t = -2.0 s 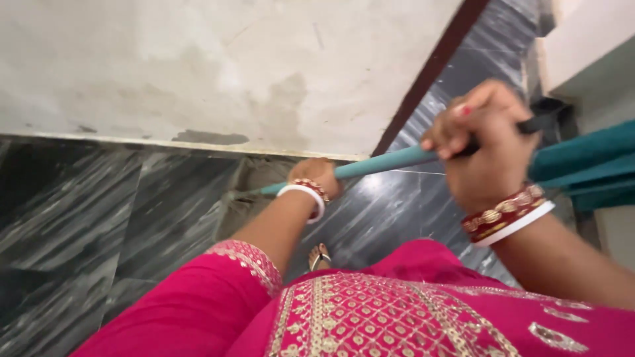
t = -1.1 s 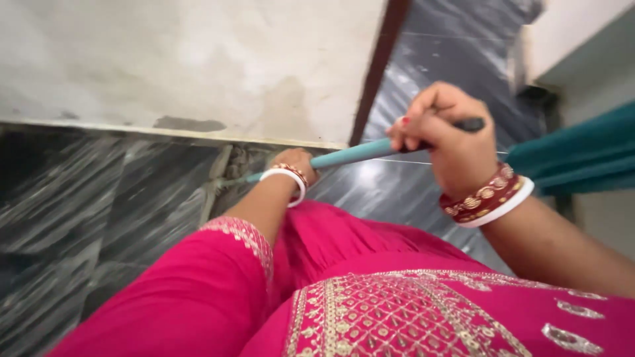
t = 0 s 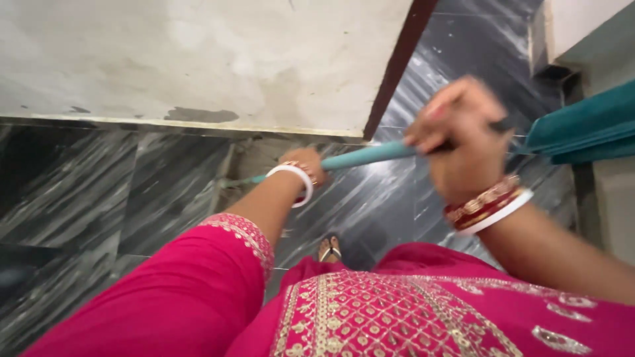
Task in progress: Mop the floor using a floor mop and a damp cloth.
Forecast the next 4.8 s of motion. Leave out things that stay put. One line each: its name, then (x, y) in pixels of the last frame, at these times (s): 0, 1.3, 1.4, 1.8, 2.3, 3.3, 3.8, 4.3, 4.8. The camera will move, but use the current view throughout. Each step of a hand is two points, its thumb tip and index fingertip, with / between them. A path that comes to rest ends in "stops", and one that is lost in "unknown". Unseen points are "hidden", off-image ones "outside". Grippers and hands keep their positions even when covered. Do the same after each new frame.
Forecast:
teal-handled floor mop with grey cloth: (331, 163) (399, 318) (384, 316) (342, 274) (247, 271) outside (92, 318) outside outside
left hand: (319, 175)/(314, 173) (378, 271)/(368, 254) (368, 268)/(361, 253) (345, 246)/(342, 231) (262, 246)/(259, 234) (302, 315)/(304, 304) (152, 273)/(149, 267) outside/(235, 353) outside
right hand: (439, 113)/(437, 118) outside outside outside outside/(270, 354) outside outside outside outside

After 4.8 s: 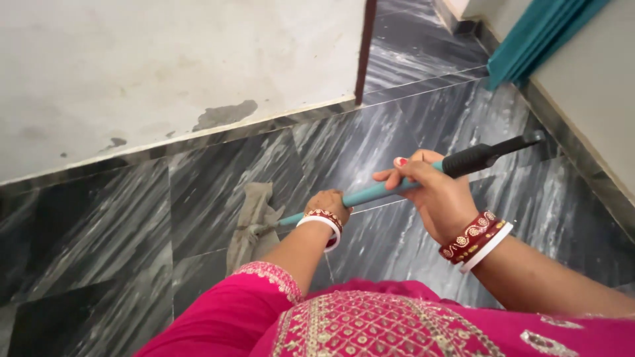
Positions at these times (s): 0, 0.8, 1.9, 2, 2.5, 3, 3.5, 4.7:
teal-handled floor mop with grey cloth: (350, 199) (116, 234) (283, 272) (238, 282) outside outside outside outside
left hand: (349, 207)/(341, 203) (145, 239)/(146, 237) (287, 264)/(285, 257) (250, 273)/(251, 267) outside/(116, 349) (228, 346)/(229, 338) (340, 345)/(332, 326) outside
right hand: (401, 162)/(407, 177) (95, 218)/(102, 225) (305, 247)/(316, 266) (249, 266)/(257, 283) outside outside outside outside

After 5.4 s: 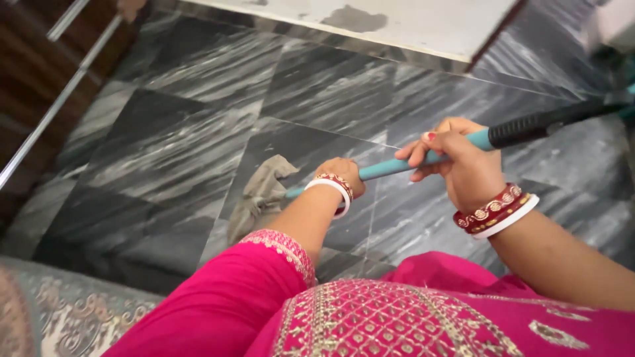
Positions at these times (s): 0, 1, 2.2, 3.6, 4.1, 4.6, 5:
teal-handled floor mop with grey cloth: (366, 173) (306, 231) (197, 248) (380, 305) (194, 251) (134, 246) (242, 283)
left hand: (359, 184)/(351, 176) (297, 232)/(296, 226) (204, 249)/(206, 245) (361, 291)/(359, 282) (196, 247)/(195, 242) (163, 245)/(143, 239) (252, 277)/(235, 272)
right hand: (432, 136)/(441, 150) (355, 217)/(357, 229) (208, 260)/(212, 265) (466, 311)/(479, 328) (212, 254)/(219, 259) (129, 256)/(143, 258) (257, 296)/(263, 304)

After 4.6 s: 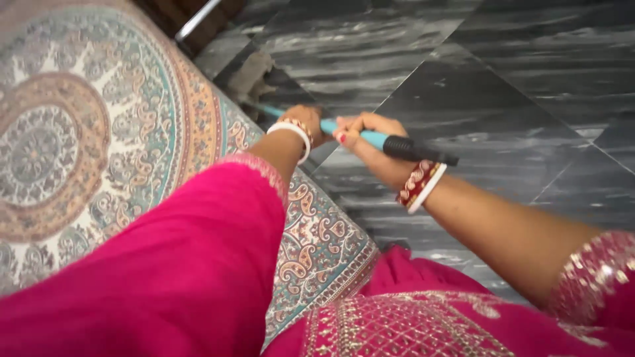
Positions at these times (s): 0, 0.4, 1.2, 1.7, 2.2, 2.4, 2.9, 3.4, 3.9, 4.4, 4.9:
teal-handled floor mop with grey cloth: (327, 126) (446, 227) (352, 154) (259, 74) (281, 98) (328, 131) (556, 356) outside (462, 249) outside outside
left hand: (337, 137)/(319, 122) (429, 220)/(409, 203) (340, 148)/(338, 147) (276, 94)/(261, 76) (297, 113)/(279, 95) (341, 140)/(317, 131) (536, 329)/(488, 283) (536, 352)/(534, 335) (427, 224)/(427, 216) (573, 282)/(564, 267) outside
right hand: (344, 136)/(351, 144) (522, 268)/(516, 280) (377, 167)/(377, 176) (256, 72)/(263, 79) (277, 100)/(286, 107) (340, 140)/(349, 147) outside outside (555, 326)/(551, 329) outside outside

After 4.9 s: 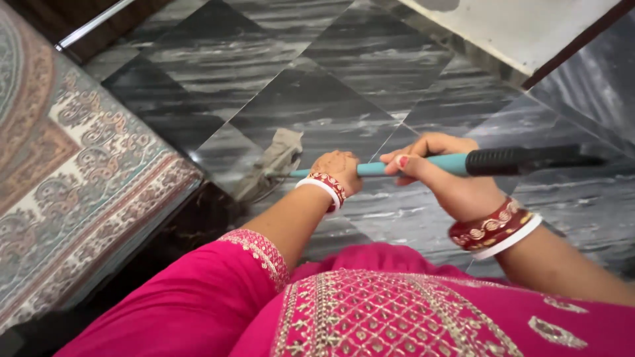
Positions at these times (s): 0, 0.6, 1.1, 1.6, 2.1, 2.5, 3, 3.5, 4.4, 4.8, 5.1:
teal-handled floor mop with grey cloth: (364, 170) (308, 198) (412, 295) (394, 351) (353, 265) (334, 185) (333, 158) (352, 116) (283, 251) (272, 229) (298, 204)
left hand: (354, 176)/(354, 173) (311, 190)/(312, 188) (394, 269)/(395, 260) (371, 327)/(363, 317) (347, 255)/(341, 250) (331, 185)/(325, 184) (313, 173)/(309, 172) (347, 132)/(336, 138) (296, 252)/(274, 256) (283, 230)/(268, 237) (299, 206)/(286, 215)
right hand: (404, 158)/(405, 170) (319, 217)/(326, 226) outside outside (420, 256)/(421, 261) (379, 145)/(388, 150) (376, 121)/(381, 123) (399, 63)/(400, 66) (315, 235)/(311, 233) (303, 204)/(288, 203) (357, 122)/(344, 129)

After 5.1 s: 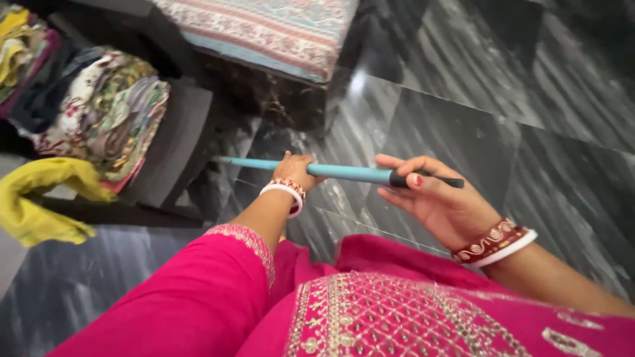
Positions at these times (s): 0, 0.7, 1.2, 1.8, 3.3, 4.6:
teal-handled floor mop with grey cloth: (316, 170) (328, 190) (309, 187) (381, 202) (344, 176) (294, 144)
left hand: (326, 178)/(313, 170) (335, 197)/(319, 180) (313, 201)/(300, 180) (417, 214)/(393, 197) (383, 184)/(371, 176) (328, 168)/(318, 159)
right hand: (412, 180)/(399, 170) (390, 216)/(368, 199) (362, 201)/(350, 196) (515, 221)/(486, 215) (433, 177)/(414, 175) (363, 156)/(353, 154)

